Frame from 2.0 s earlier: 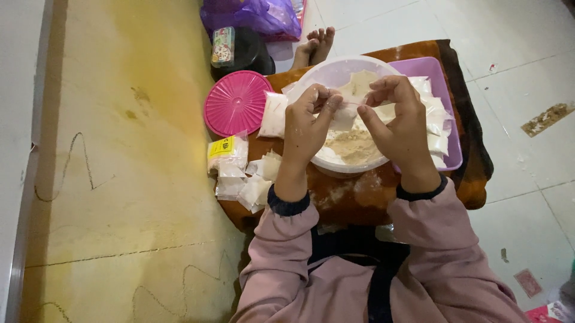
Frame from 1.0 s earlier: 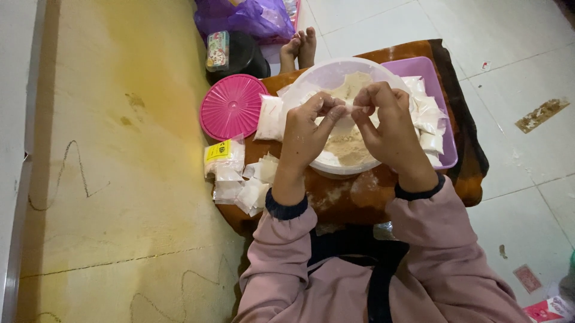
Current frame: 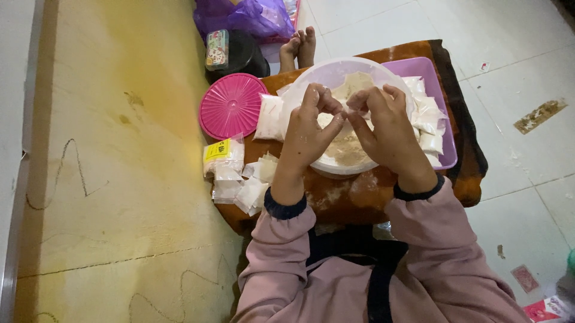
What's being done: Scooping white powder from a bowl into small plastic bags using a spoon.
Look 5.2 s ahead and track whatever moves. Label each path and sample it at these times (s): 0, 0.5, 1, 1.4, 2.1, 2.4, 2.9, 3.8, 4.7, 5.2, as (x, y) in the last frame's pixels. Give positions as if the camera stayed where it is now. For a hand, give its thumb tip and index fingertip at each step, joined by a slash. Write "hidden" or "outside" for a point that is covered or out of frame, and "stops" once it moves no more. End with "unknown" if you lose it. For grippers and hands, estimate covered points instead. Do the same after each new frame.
left hand: (341, 113)/(330, 101) (338, 107)/(318, 106) (327, 100)/(305, 106) (333, 103)/(312, 106) (342, 109)/(328, 102) (342, 110)/(327, 102) (342, 111)/(327, 104) (335, 104)/(315, 108) (328, 100)/(307, 110) (327, 100)/(307, 110)
right hand: (349, 113)/(349, 106) (352, 110)/(352, 108) (356, 108)/(356, 105) (354, 110)/(356, 105) (353, 109)/(357, 103) (353, 111)/(357, 106) (352, 114)/(357, 106) (356, 106)/(363, 104) (364, 103)/(372, 104) (364, 102)/(371, 102)

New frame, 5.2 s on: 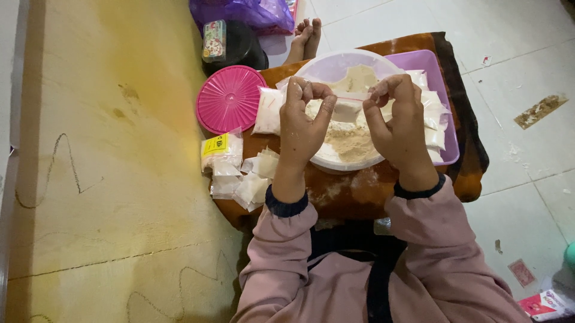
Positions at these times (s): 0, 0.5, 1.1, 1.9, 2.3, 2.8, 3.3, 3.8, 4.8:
left hand: (331, 95)/(310, 105) (343, 104)/(326, 105) (345, 109)/(331, 103) (345, 109)/(329, 105) (343, 106)/(323, 107) (331, 97)/(308, 105) (328, 96)/(306, 106) (343, 105)/(323, 104) (354, 116)/(339, 95)
right hand: (369, 97)/(376, 98) (357, 108)/(359, 103) (355, 108)/(363, 111) (353, 108)/(364, 107) (357, 107)/(366, 109) (359, 104)/(368, 106) (357, 103)/(366, 99) (356, 101)/(358, 102) (359, 100)/(364, 103)

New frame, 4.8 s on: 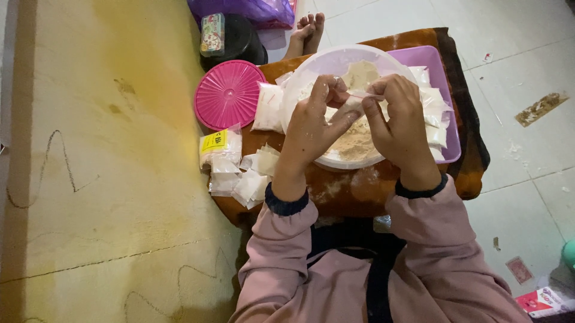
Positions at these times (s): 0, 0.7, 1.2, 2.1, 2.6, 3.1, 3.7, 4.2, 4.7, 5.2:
small plastic bag filled with white powder: (352, 105) (370, 98) (451, 58) hidden hidden hidden hidden hidden hidden hidden
small clear zip bag: hidden hidden hidden hidden hidden hidden (273, 94) (253, 125) (269, 125) (333, 106)
left hand: (357, 111)/(342, 90) (353, 108)/(339, 94) (344, 102)/(332, 82) (341, 102)/(329, 98) (340, 98)/(328, 93) (307, 86)/(291, 81) (283, 100)/(277, 90) (259, 135)/(256, 123) (260, 114)/(229, 101) (327, 100)/(304, 86)
right hand: (362, 95)/(367, 98) (395, 87)/(389, 91) (472, 45)/(475, 37) (369, 118)/(366, 113) (348, 111)/(349, 110) (368, 97)/(369, 98) (457, 66)/(461, 70) (408, 72)/(408, 75) (356, 97)/(366, 84) (351, 106)/(356, 105)

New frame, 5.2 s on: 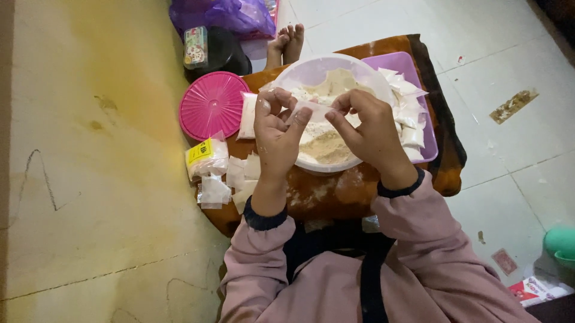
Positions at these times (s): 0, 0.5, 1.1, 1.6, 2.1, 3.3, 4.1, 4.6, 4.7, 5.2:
small clear zip bag: (312, 112) (329, 114) (328, 112) (325, 116) (319, 116) (323, 98) (318, 112) stops
left hand: (306, 107)/(284, 95) (308, 105)/(293, 91) (321, 112)/(316, 102) (311, 106)/(308, 97) (314, 107)/(311, 99) (300, 103)/(290, 91) (335, 122)/(316, 97) (334, 125)/(318, 101) (332, 128)/(318, 102) (329, 124)/(316, 101)
right hand: (328, 112)/(333, 110) (344, 95)/(341, 93) (323, 115)/(324, 92) (342, 100)/(348, 79) (329, 106)/(326, 98) (357, 96)/(347, 112) (336, 112)/(326, 114) (319, 139)/(319, 123) (318, 138)/(320, 123) (319, 137)/(318, 118)

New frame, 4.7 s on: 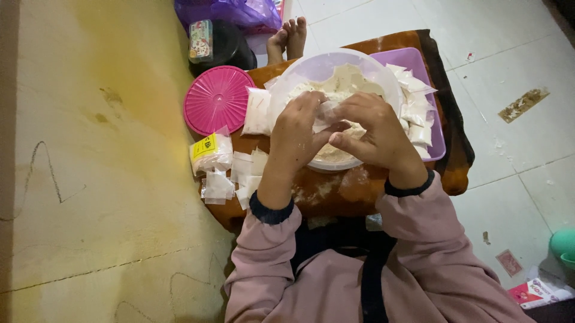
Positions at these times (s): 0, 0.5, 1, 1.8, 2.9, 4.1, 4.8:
small clear zip bag: (327, 113) (325, 113) (325, 111) (324, 110) (304, 106) (298, 105) (310, 108)
metal spoon: hidden hidden hidden hidden (344, 104) (342, 88) (401, 76)
left hand: (339, 127)/(325, 101) (336, 123)/(323, 100) (339, 123)/(322, 100) (337, 125)/(319, 99) (330, 108)/(303, 101) (321, 106)/(300, 102) (331, 117)/(303, 96)
right hand: (325, 137)/(327, 121) (326, 136)/(325, 117) (325, 140)/(331, 124) (324, 129)/(333, 118) (337, 107)/(333, 105) (357, 81)/(357, 83) (467, 57)/(457, 62)

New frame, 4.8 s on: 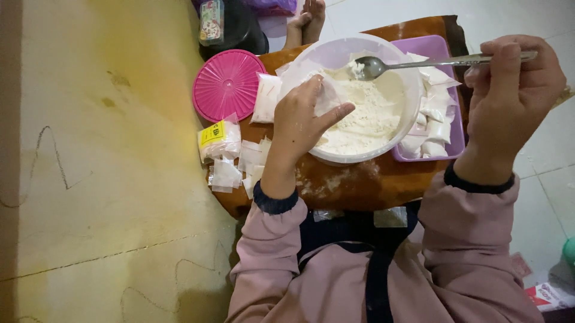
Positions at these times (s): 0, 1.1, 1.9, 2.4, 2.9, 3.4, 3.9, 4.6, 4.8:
metal spoon: (431, 63) (371, 105) (368, 63) (368, 63) (368, 64) (367, 65) (372, 62) (364, 72) (363, 74)
left hand: (350, 106)/(320, 82) (353, 104)/(322, 85) (346, 100)/(329, 91) (347, 103)/(324, 89) (349, 106)/(322, 89) (349, 106)/(321, 92) (349, 105)/(320, 91) (350, 108)/(322, 96) (350, 108)/(322, 90)
right hand: (510, 43)/(497, 49) (411, 117)/(409, 123) (388, 54)/(385, 55) (386, 56)/(384, 54) (387, 56)/(385, 55) (387, 56)/(384, 57) (391, 53)/(388, 56) (381, 60)/(379, 63) (381, 63)/(378, 64)

